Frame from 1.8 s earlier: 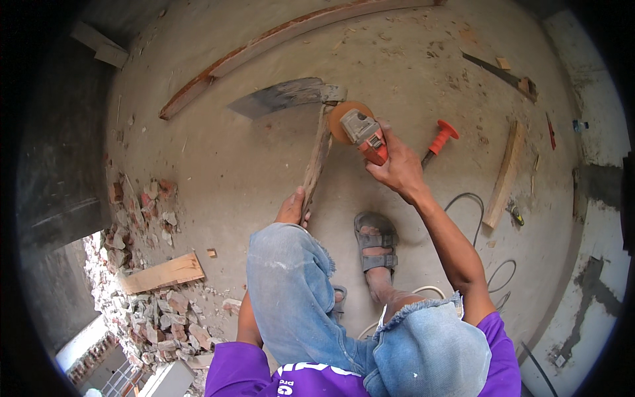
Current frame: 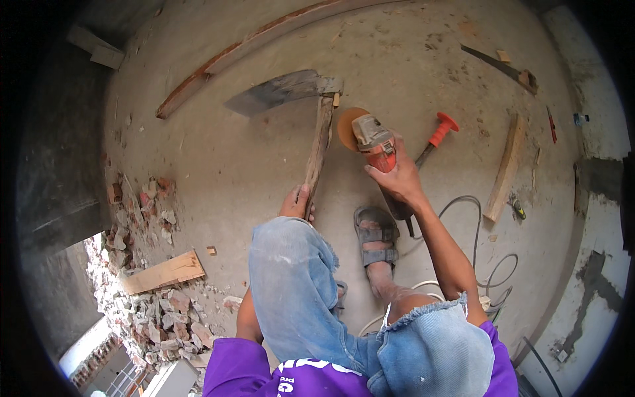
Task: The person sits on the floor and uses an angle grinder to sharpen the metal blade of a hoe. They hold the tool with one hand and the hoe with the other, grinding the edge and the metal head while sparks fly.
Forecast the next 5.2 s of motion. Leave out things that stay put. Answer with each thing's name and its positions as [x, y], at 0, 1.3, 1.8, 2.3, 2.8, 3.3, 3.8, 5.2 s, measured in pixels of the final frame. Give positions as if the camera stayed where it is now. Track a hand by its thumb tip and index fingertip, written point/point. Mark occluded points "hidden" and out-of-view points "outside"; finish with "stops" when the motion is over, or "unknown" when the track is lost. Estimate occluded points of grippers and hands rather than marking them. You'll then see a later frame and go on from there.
hoe with wooden handle: [323, 124] [316, 116] [319, 116] [317, 116] [307, 114] [239, 107] [255, 116] [267, 113]
orange and black angle grinder: [382, 160] [363, 172] [362, 162] [363, 163] [380, 169] [389, 145] [341, 148] [335, 140]
left hand: [302, 182]/[310, 191] [296, 176]/[303, 192] [298, 178]/[305, 192] [298, 179]/[305, 189] [296, 196]/[285, 184] [228, 205]/[239, 191] [243, 198]/[263, 183] [248, 182]/[259, 175]
right hand: [370, 168]/[390, 133] [359, 159]/[352, 150] [357, 149]/[348, 144] [358, 153]/[353, 144] [375, 160]/[369, 148] [380, 156]/[393, 109] [323, 163]/[340, 100] [319, 145]/[349, 99]

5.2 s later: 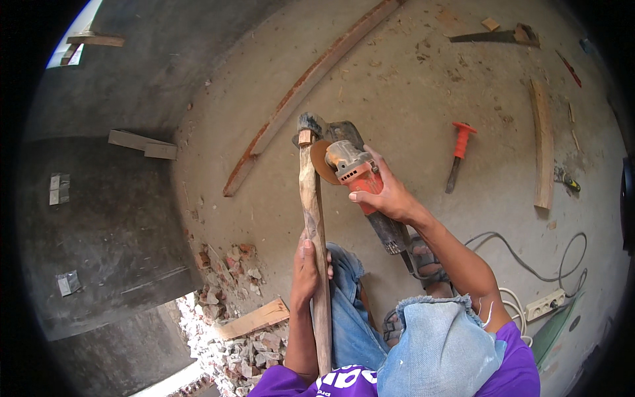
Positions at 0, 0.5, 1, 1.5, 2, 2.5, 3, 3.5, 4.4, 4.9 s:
hoe with wooden handle: [308, 182] [309, 183] [307, 184] [306, 185] [300, 184] [301, 184] [300, 183] [299, 177] [273, 182] [245, 216]
orange and black angle grinder: [366, 189] [362, 191] [369, 203] [367, 206] [357, 189] [352, 196] [356, 203] [451, 169] [494, 184] [481, 182]
left hand: [306, 239]/[317, 231] [307, 239]/[320, 233] [305, 238]/[317, 231] [303, 237]/[317, 232] [299, 238]/[305, 225] [300, 239]/[306, 225] [301, 238]/[306, 225] [300, 227]/[301, 213] [268, 219]/[263, 204] [190, 277]/[212, 260]
right hand: [353, 198]/[368, 148] [349, 206]/[364, 151] [355, 219]/[366, 160] [353, 223]/[362, 164] [345, 195]/[361, 156] [340, 204]/[355, 161] [345, 209]/[356, 167] [442, 172]/[457, 134] [486, 184]/[518, 146] [471, 187]/[504, 139]

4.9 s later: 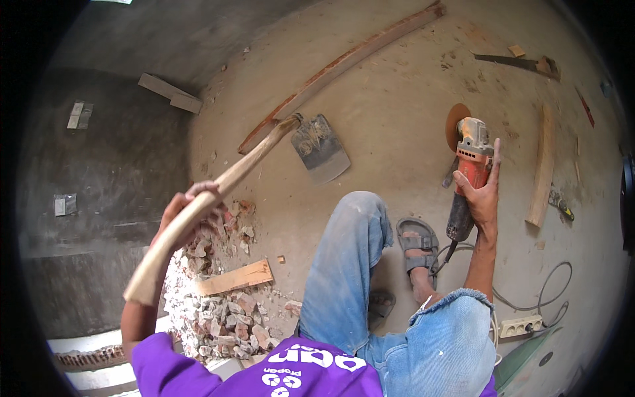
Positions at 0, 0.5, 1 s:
hoe with wooden handle: [258, 153] [265, 146] [296, 136]
orange and black angle grinder: [471, 173] [473, 176] [432, 164]
left hand: [195, 192]/[218, 185] [228, 107]/[222, 111] [231, 70]/[226, 69]
right hand: [461, 174]/[500, 140] [460, 182]/[492, 140] [432, 175]/[430, 127]

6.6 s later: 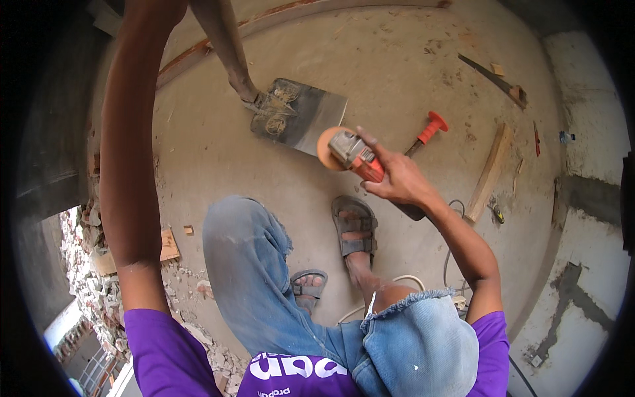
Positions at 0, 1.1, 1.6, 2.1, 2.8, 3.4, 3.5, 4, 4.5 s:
hoe with wooden handle: [236, 71] [217, 62] [215, 63] [228, 59] [209, 61] [211, 59] [212, 59] [228, 73] [210, 109]
orange and black angle grinder: [371, 170] [366, 160] [402, 130] [364, 173] [360, 168] [363, 160] [365, 156] [420, 148] [422, 148]
right hand: [373, 182]/[363, 125] [365, 172]/[361, 118] [390, 137]/[404, 91] [367, 187]/[357, 130] [361, 184]/[353, 129] [363, 175]/[358, 119] [365, 170]/[364, 117] [413, 151]/[439, 113] [416, 147]/[445, 117]

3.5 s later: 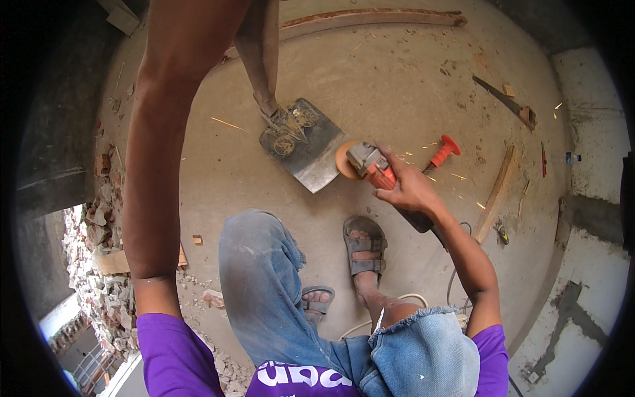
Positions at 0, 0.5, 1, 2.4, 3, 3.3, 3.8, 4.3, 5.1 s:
hoe with wooden handle: [264, 85] [257, 88] [233, 121] [251, 160] [248, 161] [249, 161] [250, 161] [250, 162] [247, 169]
orange and black angle grinder: [383, 179] [436, 174] [438, 174] [411, 149] [408, 151] [407, 152] [404, 153] [401, 154] [401, 147]
left hand: outside [274, 38]/[265, 42] [191, 65]/[188, 77] [216, 112]/[213, 123] [214, 113]/[211, 124] [214, 114]/[211, 125] [214, 115]/[212, 126] [211, 116]/[209, 130] [209, 123]/[209, 141]
right hand: [383, 192]/[384, 140] [430, 177]/[456, 140] [434, 174]/[461, 144] [401, 152]/[429, 103] [397, 156]/[426, 102] [395, 158]/[424, 102] unknown

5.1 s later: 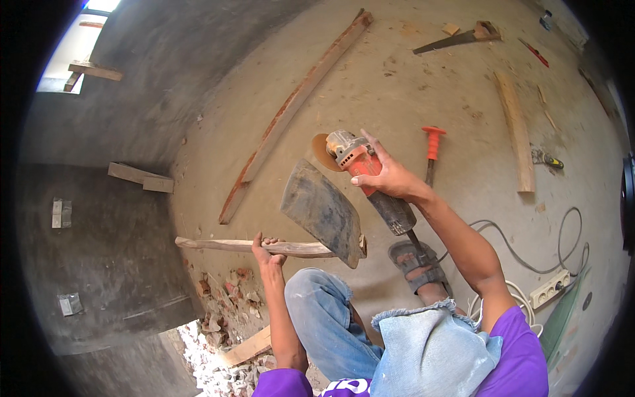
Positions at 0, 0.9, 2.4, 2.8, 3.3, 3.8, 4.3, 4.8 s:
orange and black angle grinder: [367, 174] [358, 178] [352, 185] [355, 179] [353, 180] [347, 184] [342, 188] [336, 193]
right hand: [353, 182]/[364, 131] [345, 188]/[351, 134] [343, 203]/[348, 133] [343, 187]/[354, 138] [341, 191]/[348, 137] [336, 196]/[339, 138] [332, 204]/[334, 141] [330, 212]/[326, 144]

